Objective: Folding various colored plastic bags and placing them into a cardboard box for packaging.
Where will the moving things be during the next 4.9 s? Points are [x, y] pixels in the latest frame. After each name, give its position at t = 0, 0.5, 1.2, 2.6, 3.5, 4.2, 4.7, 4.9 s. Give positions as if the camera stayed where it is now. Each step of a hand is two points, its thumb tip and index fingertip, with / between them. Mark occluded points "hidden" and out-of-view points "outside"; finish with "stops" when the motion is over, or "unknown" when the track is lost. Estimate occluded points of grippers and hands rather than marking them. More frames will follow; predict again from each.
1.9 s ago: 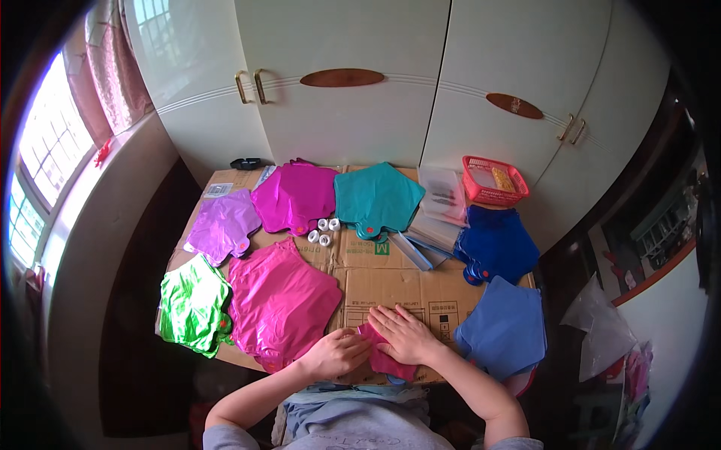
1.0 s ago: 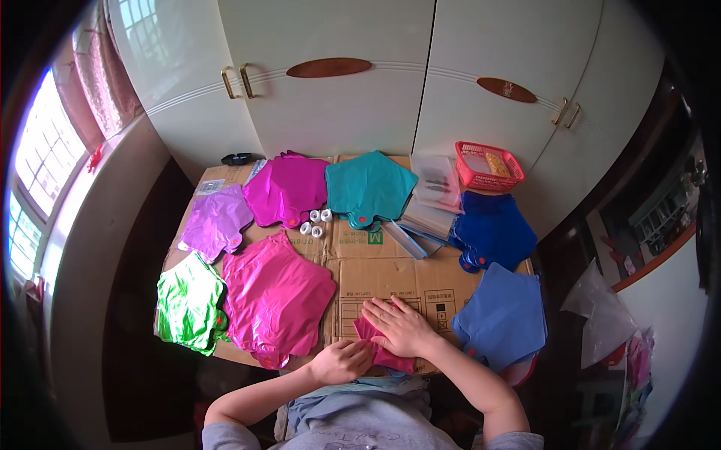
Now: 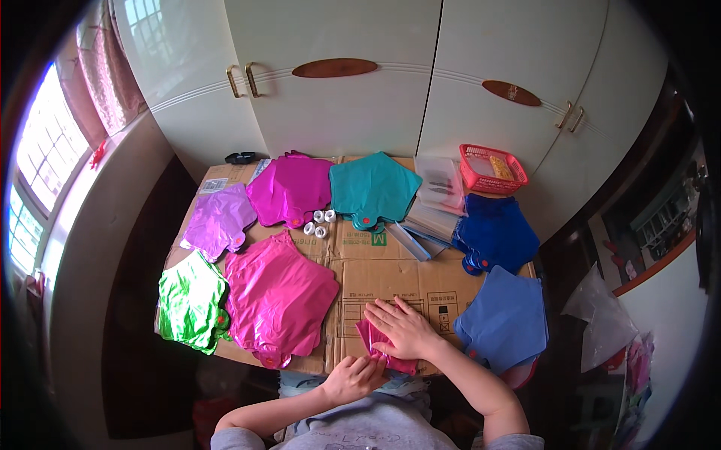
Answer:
folded pink foil balloon bundle: [385, 348] [389, 353] [387, 373] [382, 330] stops
left hand: [381, 376]/[382, 362] [360, 376]/[375, 363] [369, 383]/[380, 373] [357, 329]/[361, 327] [359, 326]/[361, 326] [360, 313]/[363, 311] [360, 314]/[361, 308] [360, 319]/[362, 315]
right hand: [374, 346]/[367, 311] [377, 354]/[368, 318] [382, 362]/[371, 336] [405, 320]/[403, 317] [404, 319]/[403, 313] [399, 312]/[396, 316] [401, 305]/[397, 299] [404, 306]/[398, 303]

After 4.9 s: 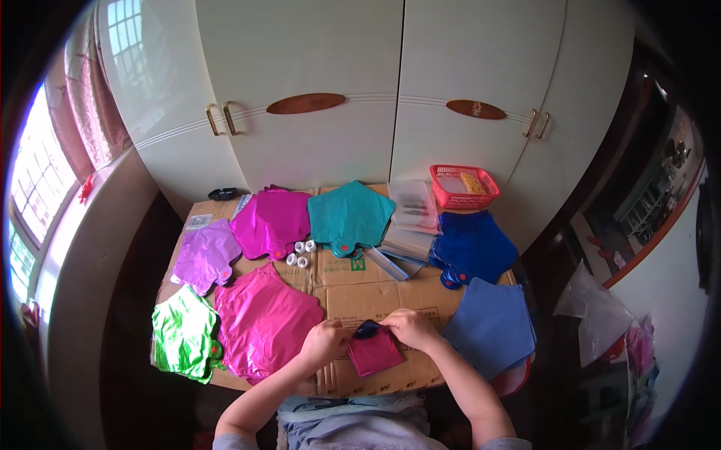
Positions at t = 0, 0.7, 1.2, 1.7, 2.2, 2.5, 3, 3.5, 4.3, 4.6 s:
folded pink foil balloon bundle: [373, 349] [373, 350] [377, 354] [374, 356] [371, 359] [371, 359] [373, 375] [374, 375] [357, 342] [351, 343]
backing card with blue flap: [386, 264] [386, 264] [386, 264] [386, 264] [386, 264] [386, 264] [386, 265] [398, 258] [352, 341] [360, 337]
left hand: [347, 341]/[349, 337] [349, 339]/[348, 332] [350, 362]/[353, 354] [347, 365]/[352, 354] [346, 370]/[353, 351] [344, 367]/[350, 352] [382, 280]/[383, 275] [380, 270]/[381, 265] [327, 379]/[323, 365] [337, 381]/[335, 360]
right hand: [388, 325]/[382, 323] [385, 327]/[383, 325] [386, 331]/[382, 327] [380, 351]/[377, 340] [379, 355]/[375, 342] [373, 371]/[367, 343] [375, 401]/[374, 362] [383, 385]/[375, 362] [356, 338]/[362, 326] [348, 340]/[360, 322]

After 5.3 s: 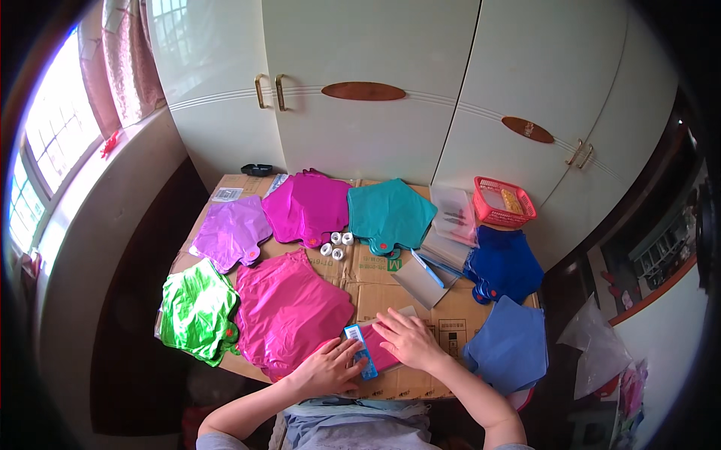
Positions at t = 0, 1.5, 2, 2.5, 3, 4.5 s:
small white ribbon roll: [338, 254] [338, 253] [399, 332] [398, 336] hidden hidden
left hand: [357, 385]/[365, 359] [370, 417]/[397, 380] [375, 418]/[397, 382] [373, 416]/[397, 383] [373, 414]/[396, 384] [368, 381]/[386, 370]
right hand: [382, 345]/[377, 322] [338, 260]/[340, 256] [403, 340]/[402, 330] [394, 343]/[393, 329] [392, 350]/[388, 342] [392, 296]/[386, 276]

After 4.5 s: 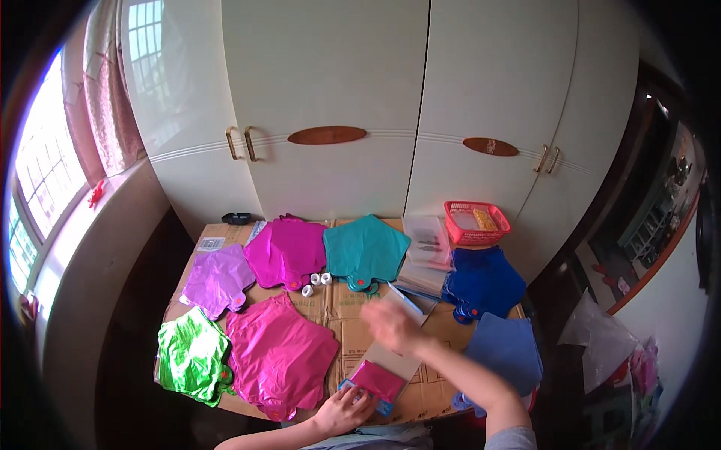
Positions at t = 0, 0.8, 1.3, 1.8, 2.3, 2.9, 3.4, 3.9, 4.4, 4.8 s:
folded pink foil balloon bundle: [377, 381] [377, 380] [369, 373] [358, 374] [358, 381] [360, 385] [371, 399] [365, 399] [369, 388] [368, 382]
backing card with blue flap: [382, 373] [382, 373] [374, 365] [364, 365] [364, 373] [366, 378] [375, 392] [369, 393] [378, 380] [379, 374]
clear plastic packaging sleeve: hidden [426, 258] [423, 372] [418, 367] [421, 368] [422, 366] [403, 362] [391, 359] [392, 358] [395, 351]
left hand: [361, 409]/[377, 397] [364, 408]/[379, 395] [362, 403]/[373, 387] [349, 402]/[360, 387] [349, 409]/[361, 394] [348, 413]/[360, 402] [353, 422]/[368, 416] [348, 423]/[364, 415] [358, 415]/[373, 404] [360, 407]/[374, 396]
right hand: [374, 328]/[365, 309] [437, 261]/[436, 260] [415, 358]/[413, 354] [417, 372]/[419, 359] [423, 372]/[419, 361] [421, 365]/[424, 365] [403, 374]/[401, 370] [387, 383]/[386, 380] [386, 382]/[385, 380] [381, 378]/[383, 380]

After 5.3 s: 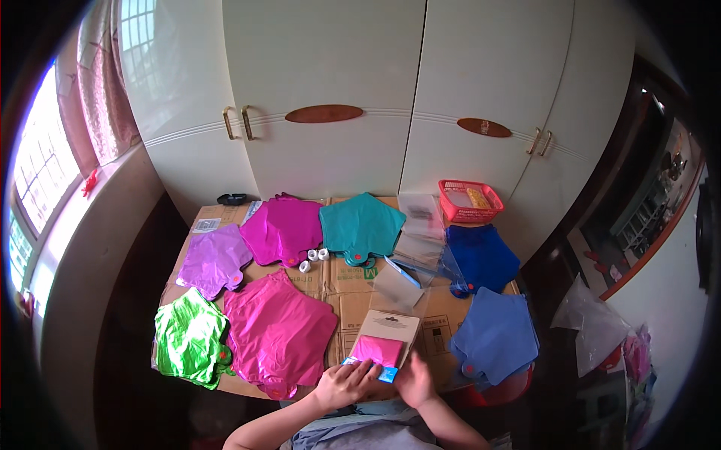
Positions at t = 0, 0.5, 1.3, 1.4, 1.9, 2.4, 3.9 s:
folded pink foil balloon bundle: [376, 352] [373, 338] [373, 338] [372, 337] [368, 328] stops
backing card with blue flap: [382, 343] [376, 328] [374, 324] [373, 324] [367, 314] [366, 320] [366, 326]
clear plastic packaging sleeve: [390, 324] [378, 320] [376, 316] [375, 316] [367, 312] [366, 319] [366, 326]
left hand: [367, 379]/[378, 365] [366, 373]/[380, 353] [347, 353]/[352, 352] [346, 352]/[351, 353] [344, 354]/[344, 357] [350, 358]/[345, 353] [360, 367]/[365, 353]
right hand: [416, 355]/[398, 340] [390, 365]/[383, 353] [396, 360]/[387, 352] [395, 360]/[387, 352] [392, 353]/[393, 350] [380, 358]/[383, 354] [447, 281]/[444, 266]

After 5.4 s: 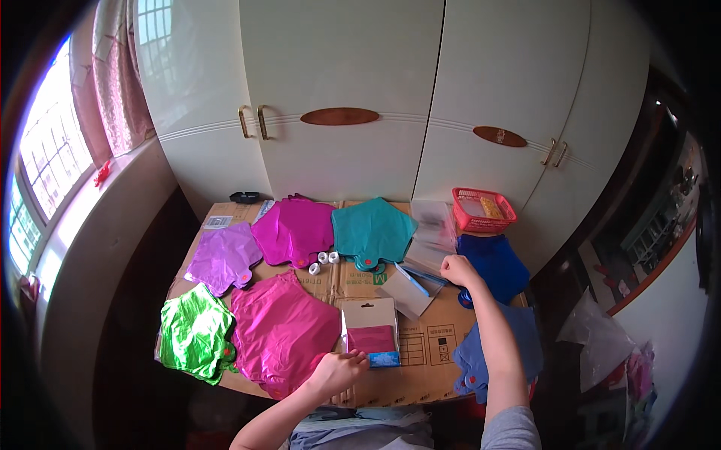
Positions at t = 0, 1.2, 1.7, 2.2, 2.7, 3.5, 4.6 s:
left hand: [360, 366]/[364, 360] [360, 373]/[362, 366] [362, 379]/[366, 370] [363, 374]/[378, 360] [361, 375]/[377, 360] [373, 383]/[380, 365] [328, 376]/[323, 373]
right hand: [442, 271]/[444, 271] [382, 396]/[380, 394] [393, 386]/[395, 367] [398, 371]/[395, 357] [395, 366]/[394, 362] [386, 352]/[378, 334] [381, 359]/[378, 337]

